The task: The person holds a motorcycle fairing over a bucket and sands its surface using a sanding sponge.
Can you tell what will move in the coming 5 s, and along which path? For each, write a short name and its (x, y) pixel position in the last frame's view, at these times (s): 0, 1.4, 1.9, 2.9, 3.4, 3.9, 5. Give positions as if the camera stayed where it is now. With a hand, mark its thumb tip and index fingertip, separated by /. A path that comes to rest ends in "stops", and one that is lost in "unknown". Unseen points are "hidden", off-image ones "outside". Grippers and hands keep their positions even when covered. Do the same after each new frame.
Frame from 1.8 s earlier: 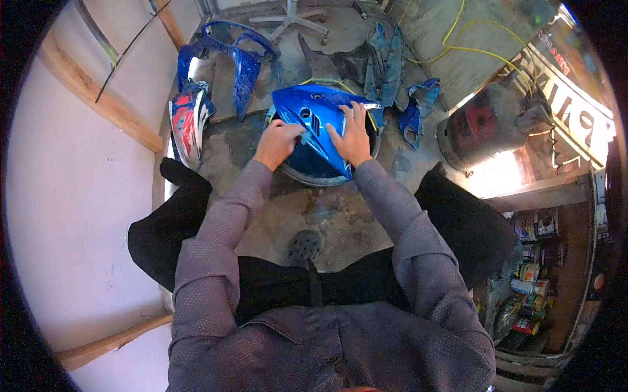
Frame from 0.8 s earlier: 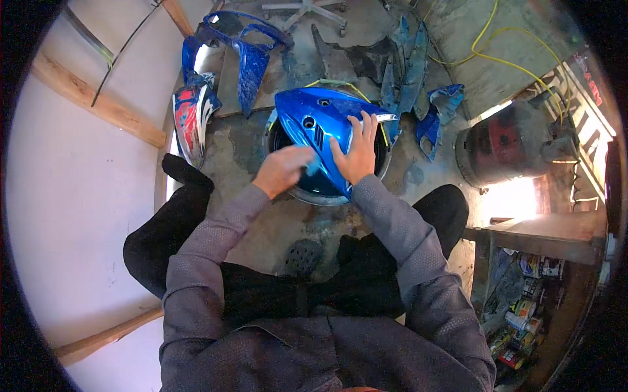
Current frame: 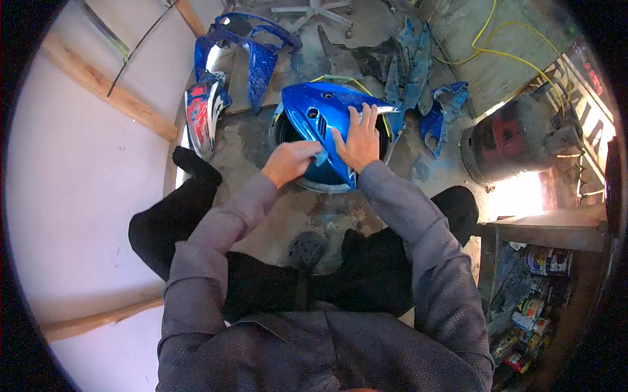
small light-blue sanding sponge: (321, 158) (318, 157) (317, 153) (308, 151) (319, 162) (300, 139) (299, 142)
left hand: (306, 154)/(319, 147) (305, 153)/(318, 146) (306, 150)/(317, 140) (300, 153)/(313, 143) (303, 148)/(317, 146) (294, 140)/(305, 135) (295, 147)/(310, 140)
right hand: (333, 128)/(353, 105) (329, 132)/(352, 105) (336, 135)/(373, 108) (334, 145)/(367, 111) (337, 146)/(369, 113) (335, 146)/(366, 113) (342, 140)/(367, 113)

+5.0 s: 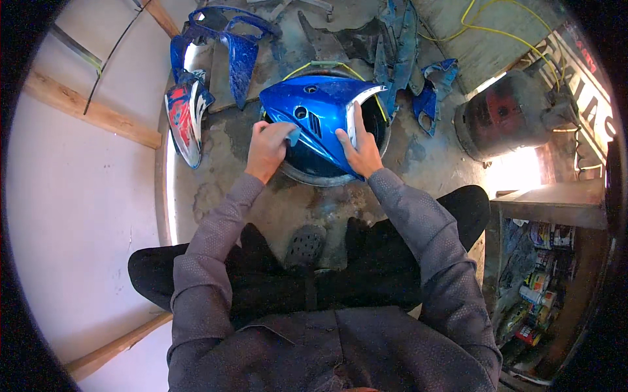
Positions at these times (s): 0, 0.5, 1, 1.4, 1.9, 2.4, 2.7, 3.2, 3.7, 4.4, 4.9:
small light-blue sanding sponge: (293, 136) (316, 148) (339, 177) (332, 169) (333, 169) (323, 161) (327, 168) (311, 153) (296, 140) (317, 162) (287, 130)
left hand: (289, 141)/(304, 133) (305, 147)/(314, 143) (321, 166)/(334, 163) (310, 159)/(326, 150) (308, 161)/(328, 153) (308, 156)/(323, 147) (308, 156)/(325, 152) (298, 145)/(312, 139) (294, 145)/(307, 136) (302, 151)/(317, 145) (286, 134)/(293, 128)

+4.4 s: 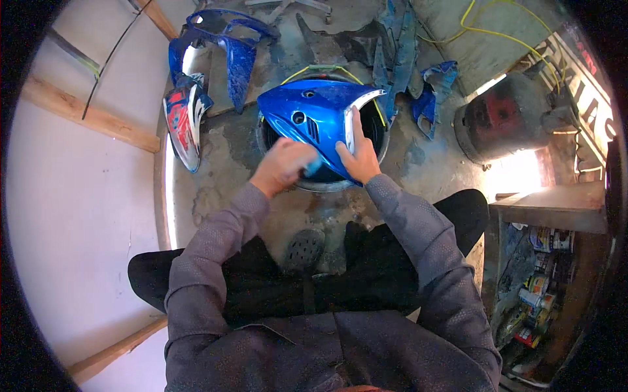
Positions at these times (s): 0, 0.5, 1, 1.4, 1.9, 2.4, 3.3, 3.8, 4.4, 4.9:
small light-blue sanding sponge: (313, 167) (283, 135) (304, 154) (303, 150) (325, 175) (321, 168) (285, 137) (318, 171) (291, 146) (320, 170)
left hand: (298, 156)/(313, 150) (282, 139)/(289, 133) (297, 154)/(306, 148) (297, 150)/(305, 141) (303, 159)/(316, 153) (303, 161)/(318, 154) (279, 139)/(290, 126) (303, 159)/(317, 154) (285, 148)/(299, 137) (309, 164)/(322, 156)

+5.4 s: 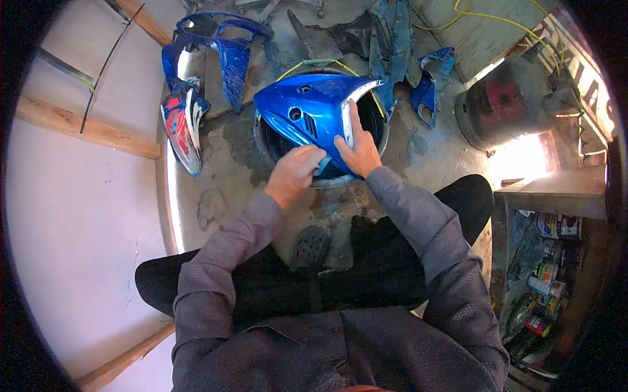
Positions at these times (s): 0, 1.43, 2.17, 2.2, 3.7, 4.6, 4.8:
small light-blue sanding sponge: (322, 165) (315, 163) (317, 161) (312, 156) (283, 137) (316, 164) (278, 134)
left hand: (306, 161)/(319, 149) (302, 160)/(318, 150) (303, 158)/(317, 146) (300, 154)/(313, 142) (281, 141)/(292, 127) (295, 156)/(310, 145) (275, 137)/(285, 127)

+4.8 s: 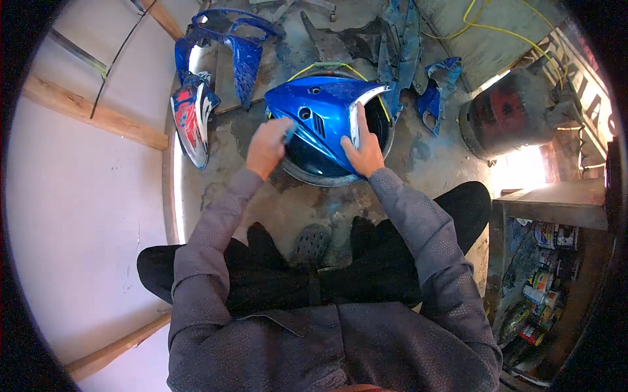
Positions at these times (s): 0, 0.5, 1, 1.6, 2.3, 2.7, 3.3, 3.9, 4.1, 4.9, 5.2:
small light-blue sanding sponge: (289, 132) (312, 156) (279, 124) (300, 141) (282, 128) (291, 138) (288, 136) (325, 161) (309, 149) (307, 144) (311, 152)
left hand: (287, 135)/(297, 126) (297, 147)/(310, 142) (272, 128)/(286, 119) (288, 143)/(303, 132) (280, 136)/(295, 123) (284, 139)/(299, 129) (284, 135)/(296, 124) (311, 161)/(325, 149) (302, 147)/(311, 138) (299, 146)/(312, 134) (305, 151)/(316, 142)

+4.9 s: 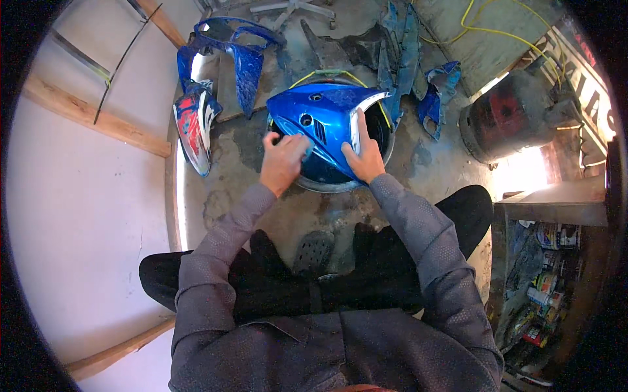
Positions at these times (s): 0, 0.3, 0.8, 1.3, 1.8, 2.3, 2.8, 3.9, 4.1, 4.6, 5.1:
small light-blue sanding sponge: (307, 151) (311, 159) (303, 151) (328, 169) (340, 179) (324, 168) (292, 141) (320, 166) (290, 140) (325, 167) (338, 177)
left hand: (299, 153)/(312, 141) (305, 158)/(316, 149) (297, 155)/(311, 142) (316, 165)/(326, 156) (321, 175)/(336, 165) (309, 161)/(323, 153) (288, 143)/(298, 132) (304, 160)/(319, 148) (288, 141)/(297, 131) (310, 166)/(326, 155) (320, 168)/(332, 161)

